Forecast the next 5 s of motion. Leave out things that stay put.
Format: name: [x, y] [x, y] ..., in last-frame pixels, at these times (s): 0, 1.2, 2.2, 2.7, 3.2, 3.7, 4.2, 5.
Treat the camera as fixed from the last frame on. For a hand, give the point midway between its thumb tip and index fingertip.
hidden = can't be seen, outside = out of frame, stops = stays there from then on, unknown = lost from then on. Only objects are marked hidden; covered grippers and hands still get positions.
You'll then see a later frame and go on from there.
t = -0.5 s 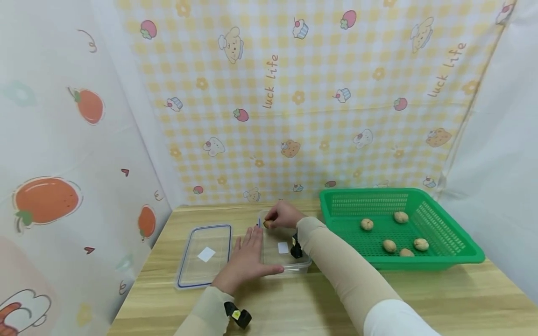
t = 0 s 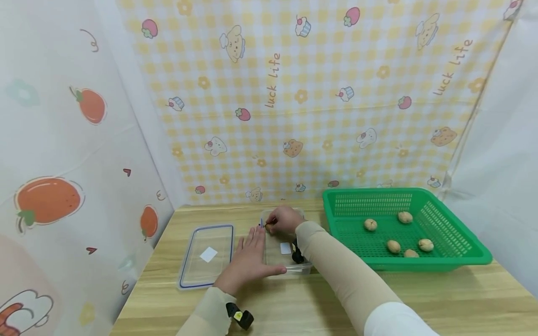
walnut: [370, 225] [370, 225] [370, 225] [370, 225] [370, 225] [370, 222] [361, 201] [327, 188]
right hand: [265, 230] [265, 228] [327, 189] [359, 206] [367, 223] [367, 224] [356, 204] [322, 189]

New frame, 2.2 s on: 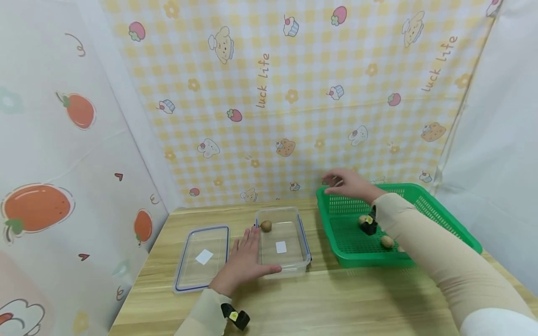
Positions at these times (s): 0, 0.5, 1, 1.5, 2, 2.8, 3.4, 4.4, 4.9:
walnut: [363, 220] [363, 220] [364, 222] [364, 219] [354, 198] [320, 186] [292, 199] [268, 220] [265, 229]
right hand: [320, 187] [353, 204] [361, 220] [361, 221] [350, 201] [316, 188] [288, 200] [264, 222] [260, 232]

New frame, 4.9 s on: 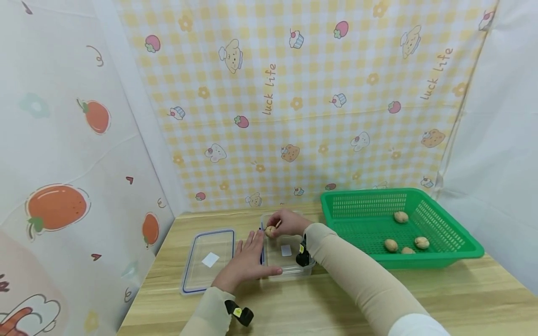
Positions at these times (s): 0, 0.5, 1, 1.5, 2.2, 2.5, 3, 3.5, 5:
walnut: [401, 217] [401, 217] [401, 217] [401, 217] [401, 217] [401, 217] [401, 217] [401, 217] [353, 190]
right hand: [266, 234] [266, 237] [266, 238] [266, 230] [313, 181] [352, 174] [392, 188] [396, 204] [347, 189]

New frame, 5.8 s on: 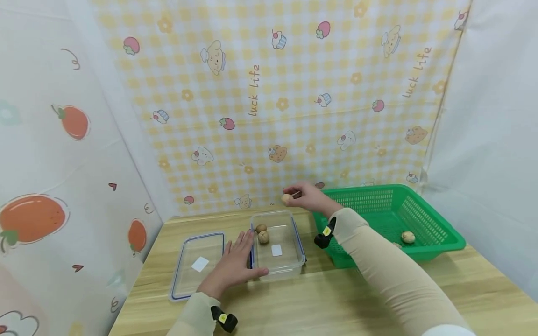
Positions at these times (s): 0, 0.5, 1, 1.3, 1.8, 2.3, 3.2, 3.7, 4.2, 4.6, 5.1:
walnut: [288, 199] [270, 214] [265, 228] [265, 237] [264, 245] stops
right hand: [281, 198] [261, 213] [258, 227] [258, 238] [257, 246] [257, 249] [281, 203] [339, 216] [346, 234] [355, 247] [354, 249]

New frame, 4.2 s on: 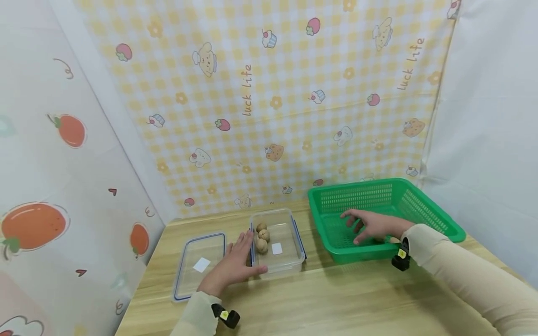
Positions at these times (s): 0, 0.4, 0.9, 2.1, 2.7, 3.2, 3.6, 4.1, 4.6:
walnut: hidden hidden hidden [336, 219] [307, 218] [282, 214] [271, 213] [272, 218] [273, 224]
right hand: [344, 230] [354, 243] [353, 245] [330, 221] [301, 218] [275, 213] [264, 211] [268, 219] [267, 222]

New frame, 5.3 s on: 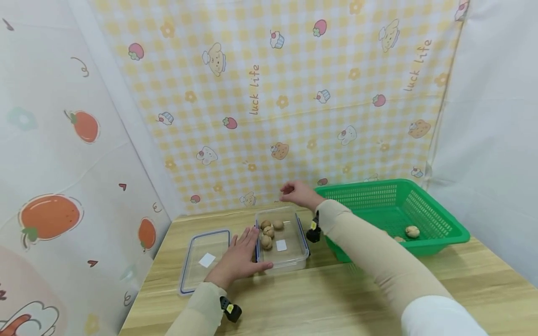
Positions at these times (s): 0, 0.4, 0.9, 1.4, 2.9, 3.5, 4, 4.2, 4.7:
walnut: [384, 233] [384, 233] [384, 233] [384, 233] [383, 237] [372, 222] [345, 205] [333, 200] [305, 200]
right hand: [277, 196] [307, 182] [361, 197] [377, 218] [380, 240] [367, 226] [340, 208] [328, 203] [299, 202]

